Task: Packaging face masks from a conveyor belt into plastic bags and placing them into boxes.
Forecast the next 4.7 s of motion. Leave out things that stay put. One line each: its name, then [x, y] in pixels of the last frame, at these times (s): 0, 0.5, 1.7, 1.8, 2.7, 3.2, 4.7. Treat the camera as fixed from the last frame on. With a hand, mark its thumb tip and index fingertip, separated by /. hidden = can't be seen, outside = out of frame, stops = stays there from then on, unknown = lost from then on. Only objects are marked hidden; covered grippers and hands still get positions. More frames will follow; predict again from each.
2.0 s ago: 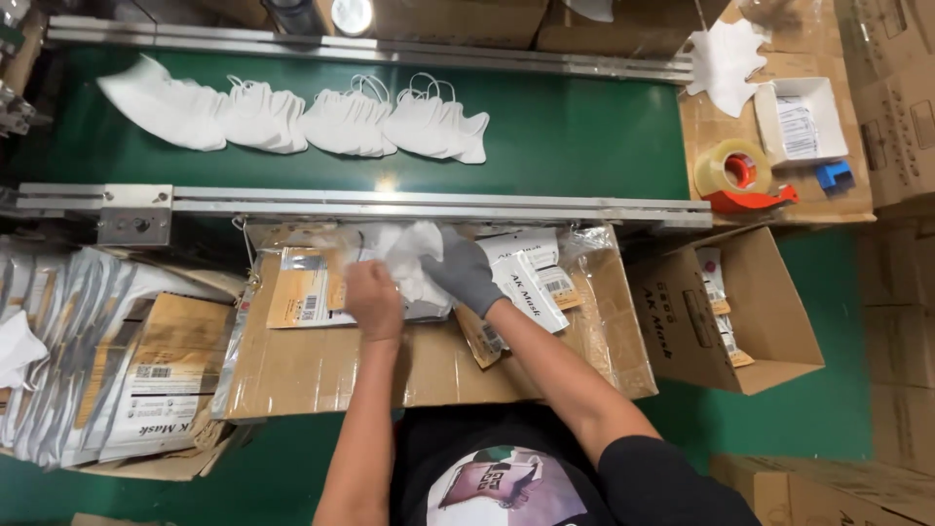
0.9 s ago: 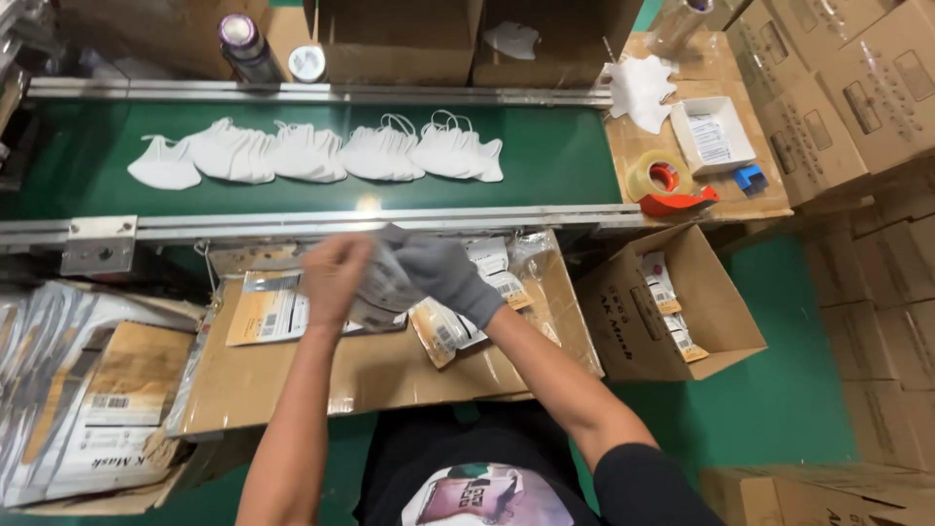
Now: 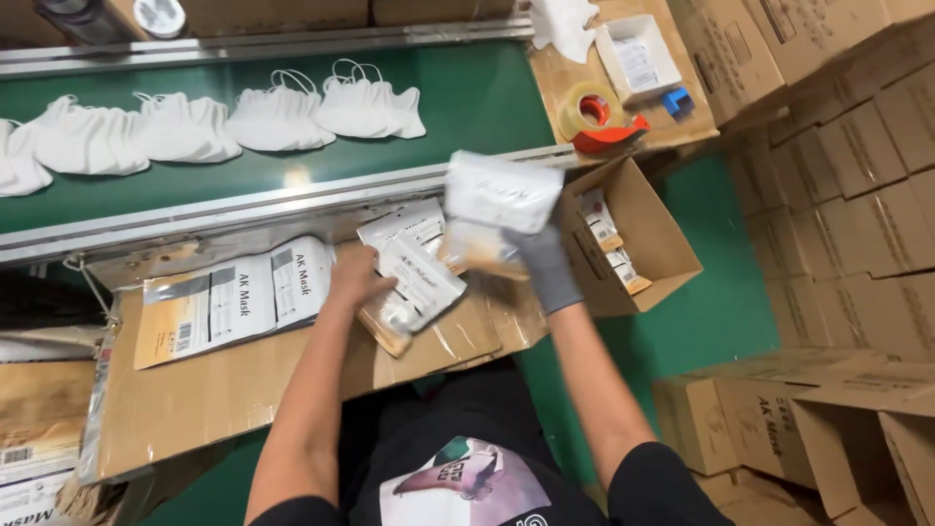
stack of white face masks: [365, 107] [365, 107] [275, 121] [267, 121] [244, 147] [232, 154] [270, 244]
AK Mask plastic bag: [497, 213] [419, 237] stops
AK Mask plastic bag: [412, 294] [450, 308] stops
AK Mask plastic bag: [207, 310] [207, 310] [207, 310] [207, 310] [207, 310] [207, 310] [217, 293]
left hand: [393, 281]/[375, 257] [374, 290]/[345, 261] [313, 157]/[310, 155] [247, 143]/[235, 144] [254, 171]/[233, 148] [260, 203]/[205, 140] [286, 268]/[281, 269]
right hand: [506, 233]/[510, 216] [439, 213]/[455, 198] [286, 126]/[305, 93] [287, 132]/[305, 122] [251, 166]/[241, 135] [257, 193]/[239, 121] [287, 257]/[308, 234]

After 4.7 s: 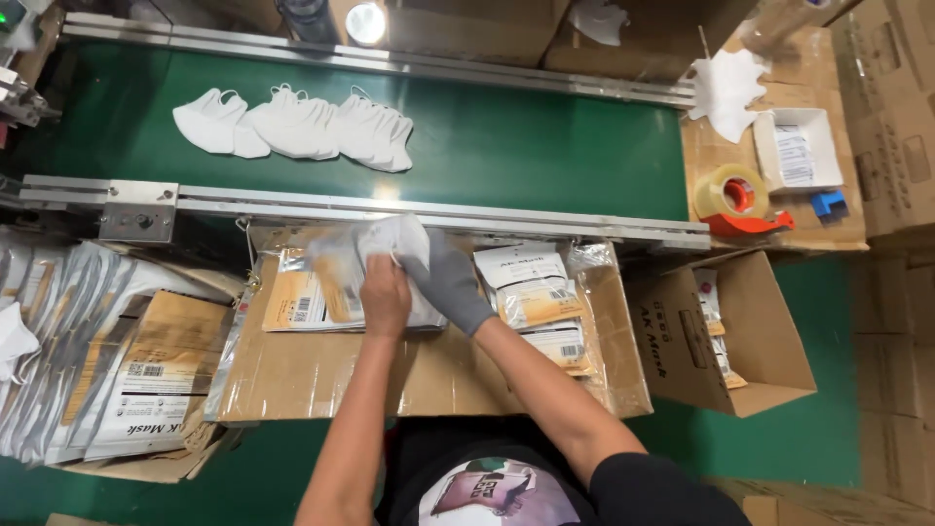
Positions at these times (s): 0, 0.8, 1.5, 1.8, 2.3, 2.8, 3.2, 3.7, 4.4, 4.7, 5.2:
single white face mask: hidden hidden hidden hidden [364, 127] [424, 166] [525, 301] [508, 344] [536, 406] [537, 413] [558, 374]
AK Mask plastic bag: [342, 275] [433, 280] [450, 305] [524, 320] stops
left hand: [399, 267]/[395, 267] [428, 291]/[414, 281] [420, 245]/[416, 251] [464, 283]/[465, 285] [371, 129]/[355, 132] [432, 191]/[429, 192] [352, 286]/[367, 277] [500, 340]/[489, 333] [505, 388]/[510, 394] [496, 393]/[502, 405] [490, 358]/[497, 345]
right hand: [405, 258]/[426, 241] [450, 282]/[444, 269] [496, 330]/[493, 326] [549, 316]/[553, 279] [497, 334]/[516, 290] [491, 216]/[511, 182] [663, 283]/[661, 289] [528, 346]/[540, 345] [578, 401]/[561, 386] [577, 414]/[562, 396] [585, 360]/[581, 350]

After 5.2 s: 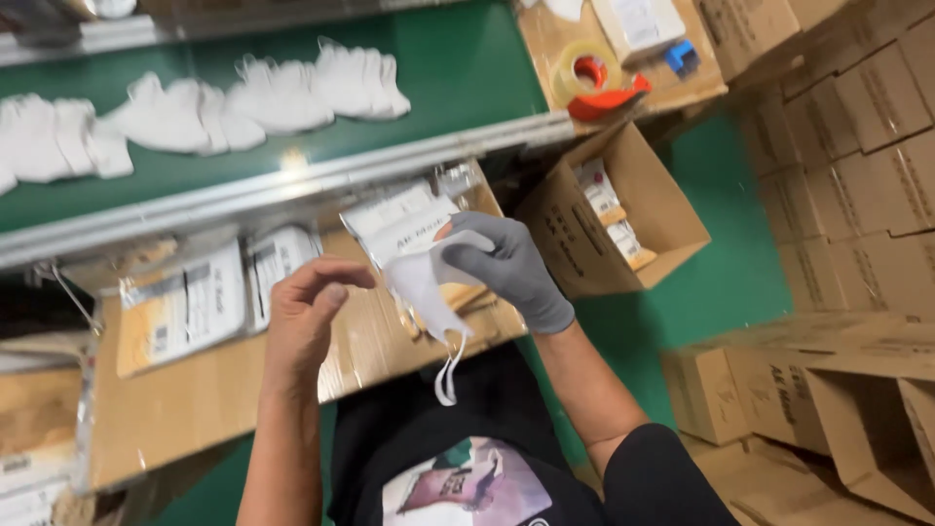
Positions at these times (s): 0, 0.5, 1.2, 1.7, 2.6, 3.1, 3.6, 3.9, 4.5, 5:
stack of white face masks: [358, 82] [358, 82] [320, 84] [256, 78] [318, 77] [294, 74] [341, 82] [364, 73] [409, 76] [408, 79]
single white face mask: [427, 281] [275, 49] hidden hidden hidden hidden hidden hidden hidden hidden
left hand: [349, 290]/[360, 276] [269, 68]/[273, 77] [357, 125]/[350, 107] [282, 151]/[277, 139] [170, 120]/[166, 120] [258, 86]/[235, 75] [237, 77]/[231, 69] [272, 75]/[267, 73] [291, 61]/[285, 62] [303, 63]/[290, 50]
right hand: [449, 255]/[444, 247] [417, 84]/[425, 77] [333, 93]/[352, 84] [274, 63]/[310, 52] [326, 77]/[332, 62] [273, 74]/[319, 54] [346, 80]/[360, 65] [369, 73]/[385, 58] [417, 76]/[429, 66] [415, 81]/[429, 73]

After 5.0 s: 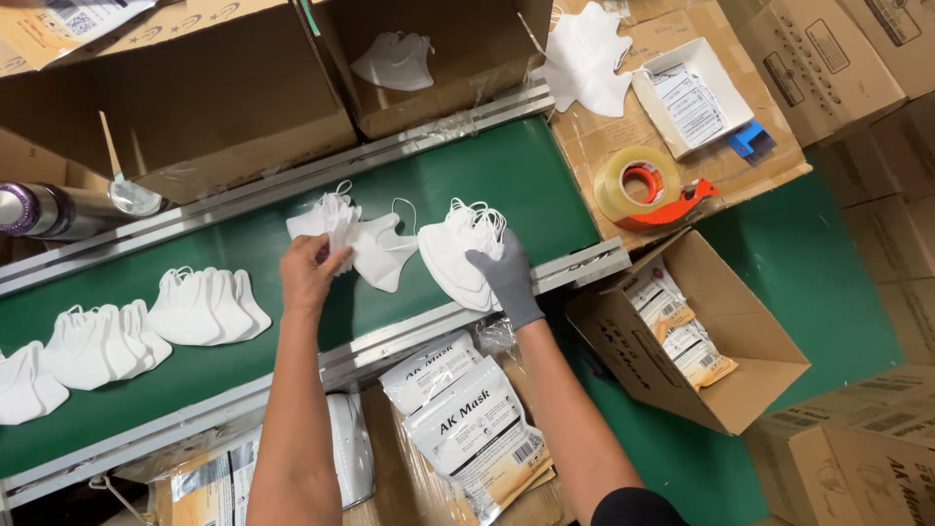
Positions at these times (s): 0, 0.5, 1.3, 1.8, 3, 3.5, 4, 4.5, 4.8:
stack of white face masks: [462, 256] [466, 250] [554, 230] [412, 277] [395, 362] [282, 512] [321, 502] hidden hidden
AK Mask plastic bag: [212, 489] [212, 489] [212, 489] [212, 489] outside outside outside [302, 452] outside
left hand: [347, 251]/[332, 237] [351, 271]/[333, 235] [445, 263]/[442, 260] [409, 303]/[378, 262] [279, 494]/[269, 489] [288, 520]/[280, 511] [273, 522]/[273, 525] outside/[386, 471] outside
right hand: [468, 253]/[482, 236] [472, 247]/[486, 224] [557, 232]/[604, 210] [423, 275]/[428, 225] [397, 379]/[398, 336] [300, 513]/[295, 483] [315, 503]/[326, 459] [353, 451]/[355, 431] [377, 518]/[368, 501]

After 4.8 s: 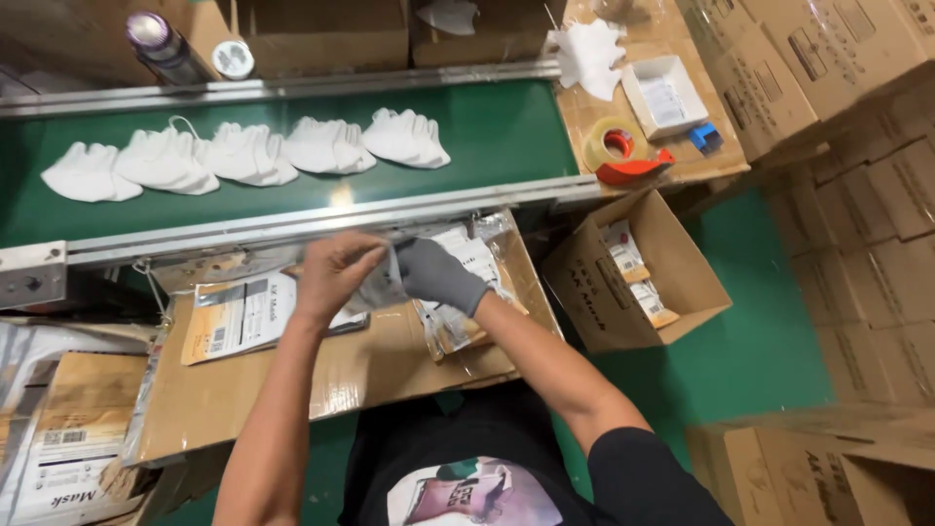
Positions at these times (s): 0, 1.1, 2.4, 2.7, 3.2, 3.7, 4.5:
AK Mask plastic bag: [375, 278] [432, 250] [722, 221] [634, 280] [621, 286] [590, 309] [655, 331]
left hand: [372, 251]/[361, 231] [371, 229]/[375, 238] [427, 277]/[426, 272] [569, 256]/[573, 249] [605, 296]/[611, 282] [591, 306]/[585, 298] [523, 207]/[521, 195]
right hand: [393, 272]/[388, 263] [456, 264]/[457, 239] [722, 234]/[716, 216] [620, 266]/[624, 261] [624, 327]/[626, 318] [582, 317]/[584, 317] [544, 152]/[562, 149]

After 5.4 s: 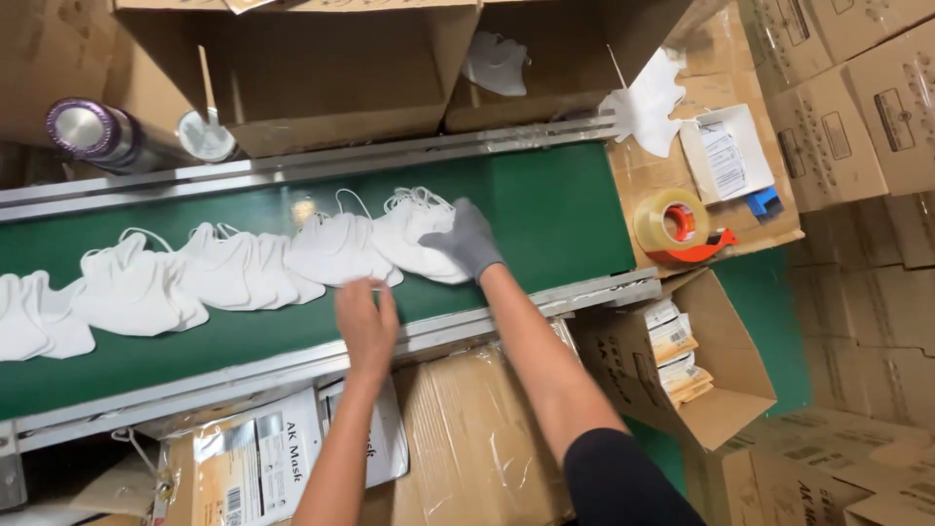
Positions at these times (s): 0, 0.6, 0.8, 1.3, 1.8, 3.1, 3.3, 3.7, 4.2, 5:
stack of white face masks: [421, 238] [394, 196] [369, 242] [362, 272] [355, 298] [340, 454] [356, 436] [380, 447] [396, 505] hidden
AK Mask plastic bag: [256, 468] [256, 468] [256, 468] [256, 468] [256, 468] outside outside outside [378, 482] [408, 496]
left hand: [384, 291]/[379, 286] [406, 255]/[388, 220] [363, 279]/[338, 249] [368, 319]/[320, 277] [376, 326]/[348, 288] [302, 479]/[298, 472] [317, 480]/[314, 479] [341, 504]/[334, 504] [337, 522]/[285, 496] outside/[416, 518]
right hand: [429, 235]/[453, 207] [393, 238]/[402, 190] [418, 249]/[414, 188] [387, 309]/[395, 254] [369, 328]/[363, 262] [335, 464]/[349, 416] [356, 448]/[360, 404] [383, 449]/[394, 407] [422, 494]/[416, 447] [447, 451]/[436, 420]

